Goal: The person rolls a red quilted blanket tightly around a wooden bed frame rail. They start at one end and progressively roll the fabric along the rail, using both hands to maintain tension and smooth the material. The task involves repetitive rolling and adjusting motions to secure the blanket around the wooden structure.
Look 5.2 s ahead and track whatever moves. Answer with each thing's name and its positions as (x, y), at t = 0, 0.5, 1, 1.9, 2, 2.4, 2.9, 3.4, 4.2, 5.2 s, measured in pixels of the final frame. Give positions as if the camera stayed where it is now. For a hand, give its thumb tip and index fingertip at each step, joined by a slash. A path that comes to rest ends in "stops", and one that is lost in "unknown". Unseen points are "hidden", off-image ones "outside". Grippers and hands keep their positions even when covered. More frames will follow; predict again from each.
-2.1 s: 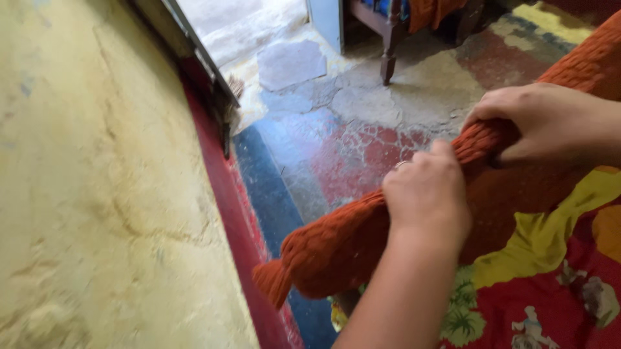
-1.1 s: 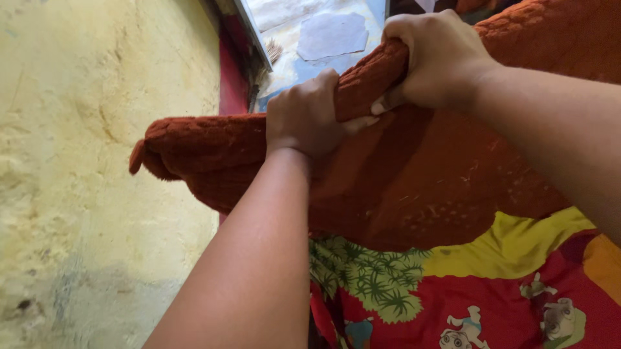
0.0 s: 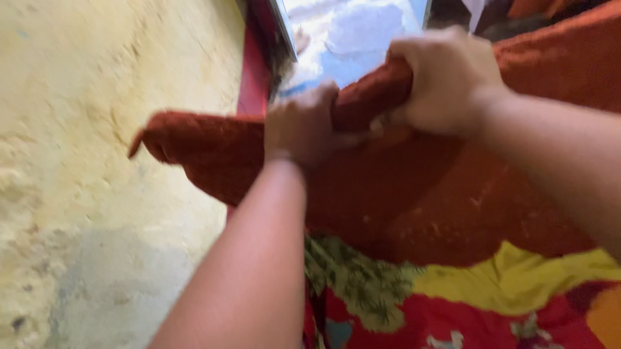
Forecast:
wooden seat frame draped with a rust-red quilted blanket: (412, 189) (394, 165) (409, 143) (399, 138) (397, 137) (391, 131) (369, 131) (353, 123) (341, 125) (333, 124)
left hand: (373, 137)/(330, 105) (364, 121)/(319, 105) (362, 117)/(319, 95) (318, 108)/(309, 94) (321, 107)/(307, 90) (321, 106)/(305, 93) (317, 104)/(302, 89) (321, 98)/(304, 84) (317, 97)/(299, 79) (232, 76)/(237, 84)
right hand: (378, 121)/(395, 70) (369, 115)/(383, 78) (368, 102)/(371, 71) (344, 91)/(344, 64) (341, 90)/(340, 59) (333, 90)/(338, 60) (327, 91)/(334, 56) (326, 90)/(339, 58) (320, 85)/(337, 56) (320, 81)/(345, 56)

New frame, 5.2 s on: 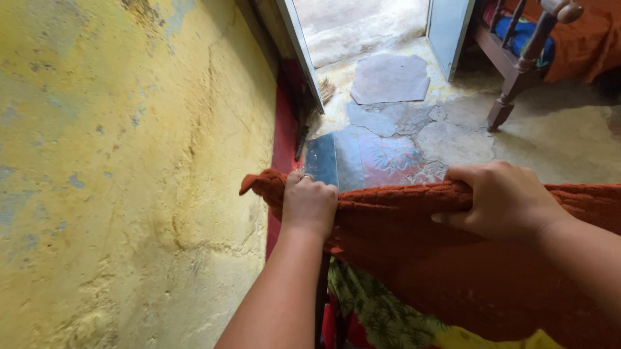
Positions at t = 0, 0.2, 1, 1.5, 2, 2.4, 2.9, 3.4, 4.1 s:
wooden seat frame draped with a rust-red quilted blanket: (446, 262) (448, 253) (475, 246) (474, 237) (479, 215) (492, 224) (501, 236) (486, 212) (474, 202)
left hand: (325, 195)/(328, 200) (331, 185)/(334, 189) (336, 181)/(339, 180) (343, 165)/(346, 172) (361, 137)/(364, 146) (378, 149)/(380, 156) (371, 166)/(374, 159) (369, 142)/(372, 147) (373, 142)/(378, 144)
right hand: (435, 222)/(456, 196) (439, 212)/(465, 190) (439, 205)/(463, 180) (443, 192)/(463, 165) (456, 168)/(478, 146) (476, 182)/(501, 161) (477, 183)/(504, 164) (464, 167)/(492, 150) (470, 166)/(500, 145)

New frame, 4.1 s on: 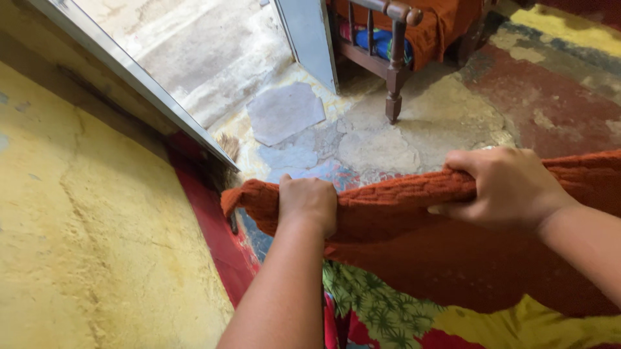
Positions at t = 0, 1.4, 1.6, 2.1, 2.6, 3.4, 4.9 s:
wooden seat frame draped with a rust-red quilted blanket: (451, 247) (441, 221) (432, 217) (437, 216) (443, 212) (438, 203) (437, 184)
left hand: (320, 214)/(325, 211) (314, 184)/(318, 175) (314, 185)/(316, 176) (318, 160)/(323, 161) (320, 166)/(326, 162) (314, 154)/(326, 151) (319, 122)/(331, 119)
right hand: (431, 211)/(447, 177) (413, 175)/(437, 152) (408, 177)/(429, 145) (423, 170)/(440, 129) (421, 171)/(447, 136) (417, 158)/(440, 136) (413, 134)/(443, 98)

